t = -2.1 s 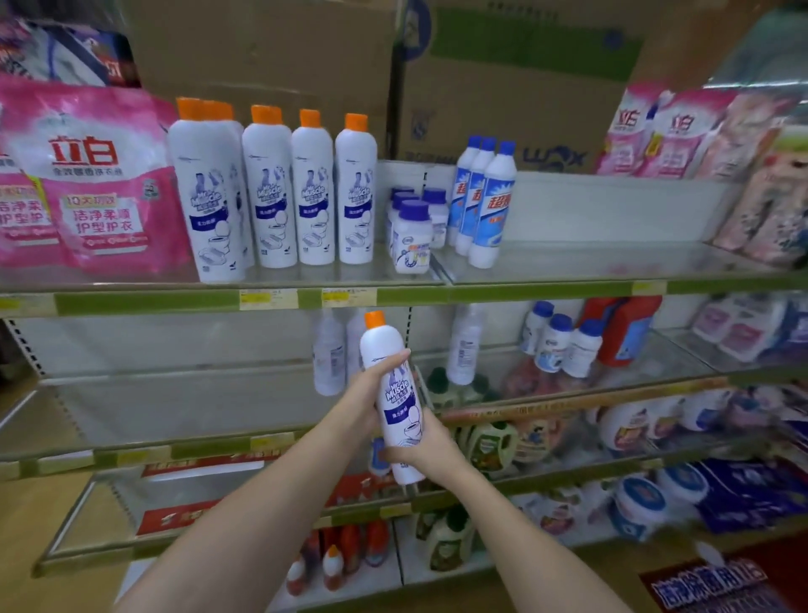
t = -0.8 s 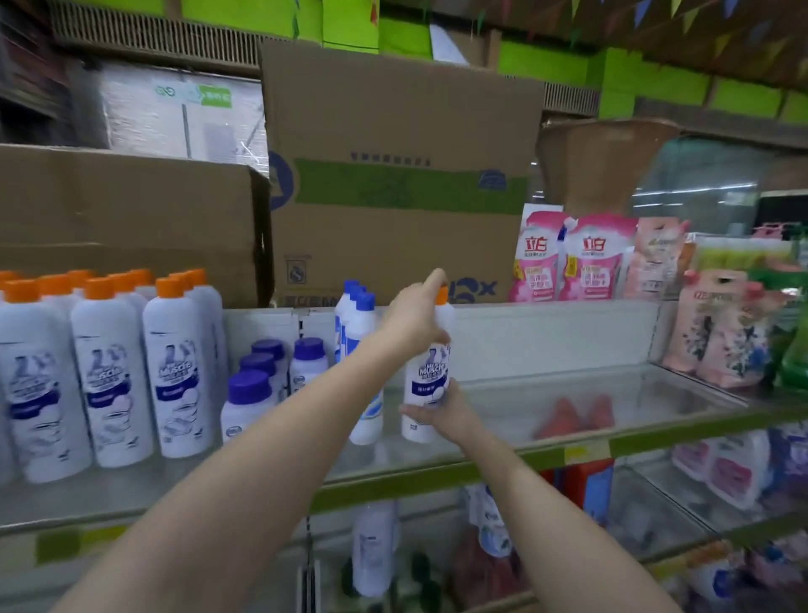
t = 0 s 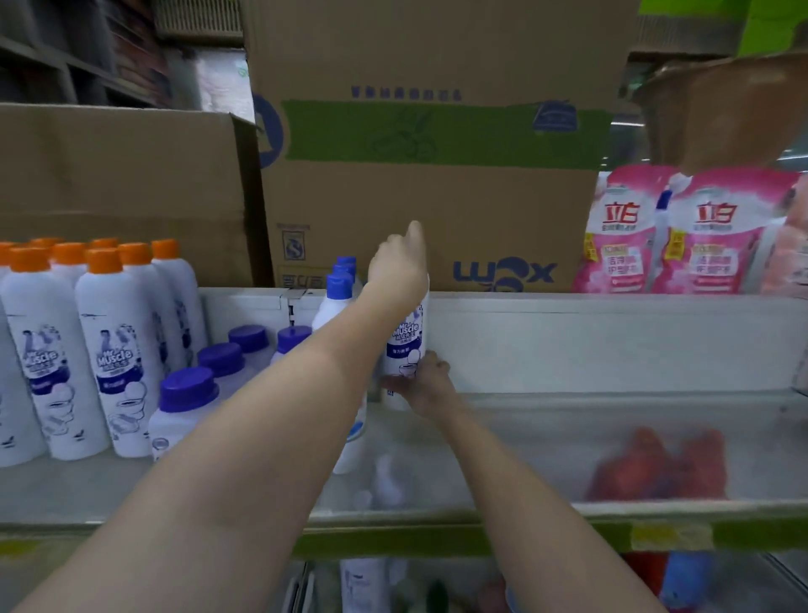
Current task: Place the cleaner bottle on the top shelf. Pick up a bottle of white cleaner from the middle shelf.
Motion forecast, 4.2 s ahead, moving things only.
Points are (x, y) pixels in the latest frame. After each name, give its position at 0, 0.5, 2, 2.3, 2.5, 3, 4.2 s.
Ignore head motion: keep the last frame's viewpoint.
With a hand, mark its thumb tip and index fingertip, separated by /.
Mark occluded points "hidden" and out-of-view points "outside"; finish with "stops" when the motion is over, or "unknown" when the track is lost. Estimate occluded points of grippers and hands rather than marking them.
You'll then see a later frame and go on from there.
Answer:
white cleaner bottle with orange cap: (407, 335) (412, 331) (406, 317) stops
white cleaner bottle with white cap: (365, 584) (365, 584) (365, 584) (365, 584) (365, 584) (368, 565) outside
left hand: (408, 280)/(409, 242) (409, 290)/(409, 248) outside outside outside (393, 583)/(356, 570) outside
right hand: (382, 383)/(416, 364) (391, 384)/(421, 370) outside outside outside outside/(388, 585) outside

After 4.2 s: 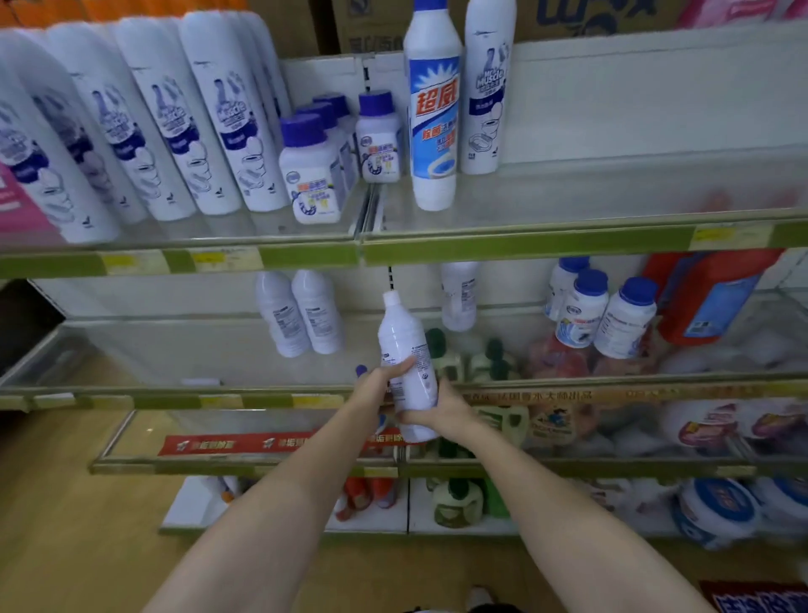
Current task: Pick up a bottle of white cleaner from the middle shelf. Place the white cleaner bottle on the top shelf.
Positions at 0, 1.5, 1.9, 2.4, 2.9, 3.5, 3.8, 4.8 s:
white cleaner bottle with white cap: (408, 367) (357, 446) (379, 387) (487, 183) (554, 105) (567, 93) (554, 92) (551, 84)
left hand: (422, 359)/(410, 374) (369, 406)/(338, 393) (394, 354)/(362, 330) (529, 145)/(471, 105) (606, 61)/(555, 24) (622, 38)/(558, 28) (597, 33)/(537, 18) (538, 96)/(529, 88)
right hand: (391, 422)/(418, 394) (335, 504)/(363, 468) (357, 440)/(381, 404) (450, 250)/(486, 217) (533, 162)/(550, 133) (522, 146)/(567, 129) (523, 141)/(555, 126) (561, 157)/(565, 147)

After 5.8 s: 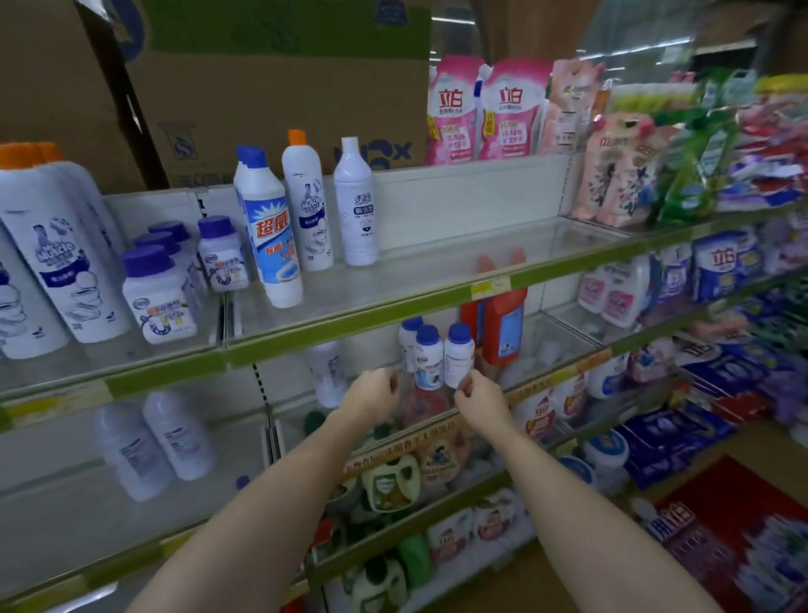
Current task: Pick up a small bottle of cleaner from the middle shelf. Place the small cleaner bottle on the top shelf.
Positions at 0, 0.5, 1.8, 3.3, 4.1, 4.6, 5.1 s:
small white bottle with blue cap: (458, 356) (458, 356) (474, 370) (488, 221) (451, 207) stops
left hand: (395, 386)/(394, 393) (437, 368)/(435, 372) (431, 375)/(425, 362) (438, 236)/(437, 237) (428, 233)/(427, 231) (432, 240)/(431, 242) (480, 262)/(469, 277)
right hand: (460, 393)/(460, 393) (472, 369)/(475, 365) (461, 376)/(476, 354) (472, 188)/(477, 193) (439, 192)/(449, 190) (443, 213)/(455, 205) (485, 246)/(488, 245)

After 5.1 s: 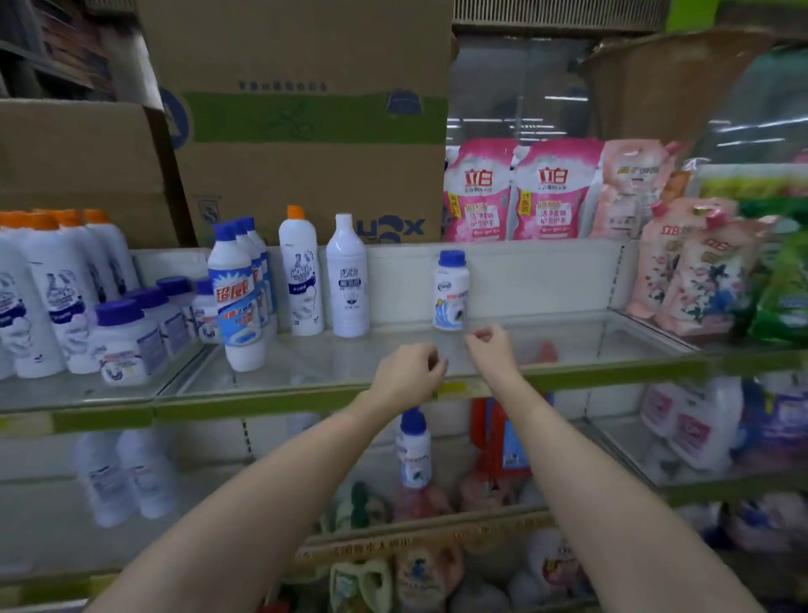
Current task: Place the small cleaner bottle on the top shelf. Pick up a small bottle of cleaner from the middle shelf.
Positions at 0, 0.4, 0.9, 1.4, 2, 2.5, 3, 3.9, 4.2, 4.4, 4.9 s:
small white bottle with blue cap: (414, 450) (414, 450) (414, 450) (419, 446) (414, 458) (392, 496) (404, 490) (479, 315) (497, 304) (500, 298) (488, 287)
left hand: (443, 358)/(428, 374) (403, 500)/(400, 506) (405, 486)/(401, 486) (430, 466)/(406, 458) (439, 454)/(412, 451) (413, 474)/(398, 478) (425, 463)/(416, 467) (514, 293)/(477, 292) (524, 293)/(492, 284) (524, 284)/(487, 275) (510, 276)/(473, 272)
right hand: (468, 339)/(470, 338) (462, 477)/(461, 479) (456, 483)/(456, 481) (454, 476)/(455, 472) (440, 469)/(445, 473) (421, 481)/(420, 478) (450, 462)/(448, 462) (521, 305)/(521, 314) (521, 308)/(522, 312) (517, 304)/(518, 307) (514, 310)/(512, 308)

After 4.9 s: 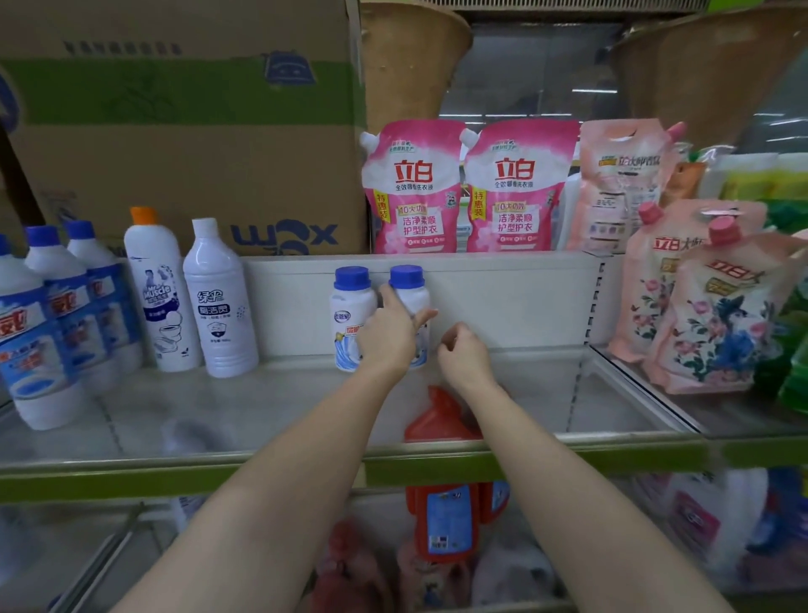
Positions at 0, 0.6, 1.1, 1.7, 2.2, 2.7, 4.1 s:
small white bottle with blue cap: (310, 496) (310, 496) (310, 496) (310, 496) (310, 496) (315, 483) outside
left hand: (434, 305)/(389, 297) (370, 353)/(366, 353) (329, 408)/(303, 430) (206, 573)/(202, 574) (258, 534)/(256, 525) (278, 520)/(277, 511) (158, 607)/(168, 596)
right hand: (445, 347)/(445, 344) (429, 349)/(431, 348) (403, 406)/(406, 404) (288, 572)/(289, 573) (300, 548)/(298, 537) (296, 511)/(329, 486) outside

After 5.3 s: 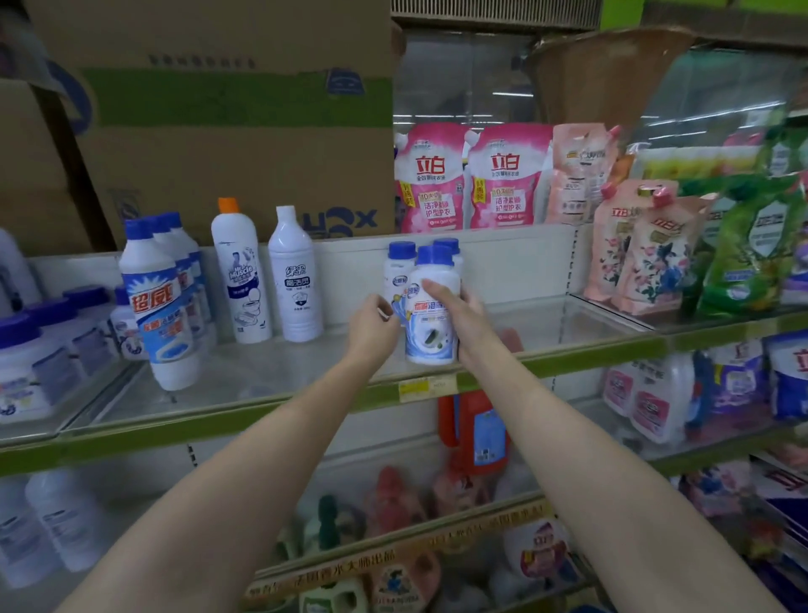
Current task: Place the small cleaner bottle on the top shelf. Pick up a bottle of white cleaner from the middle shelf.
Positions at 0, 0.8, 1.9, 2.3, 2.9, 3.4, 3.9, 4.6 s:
small white bottle with blue cap: (432, 306) (414, 296) stops
white cleaner bottle with white cap: (263, 455) (263, 455) (263, 455) (263, 455) (263, 455) (263, 455) (264, 456) (274, 474)
left hand: (391, 316)/(391, 315) (381, 316)/(380, 314) (367, 325)/(365, 327) (319, 373)/(314, 385) (182, 556)/(181, 557) (211, 518)/(207, 512) (272, 483)/(248, 474) (293, 495)/(275, 480)
right hand: (421, 288)/(426, 288) (409, 291)/(420, 289) (419, 319)/(427, 319) (377, 378)/(380, 374) (277, 535)/(282, 535) (270, 514)/(269, 509) (297, 482)/(303, 475) (269, 474)/(286, 454)

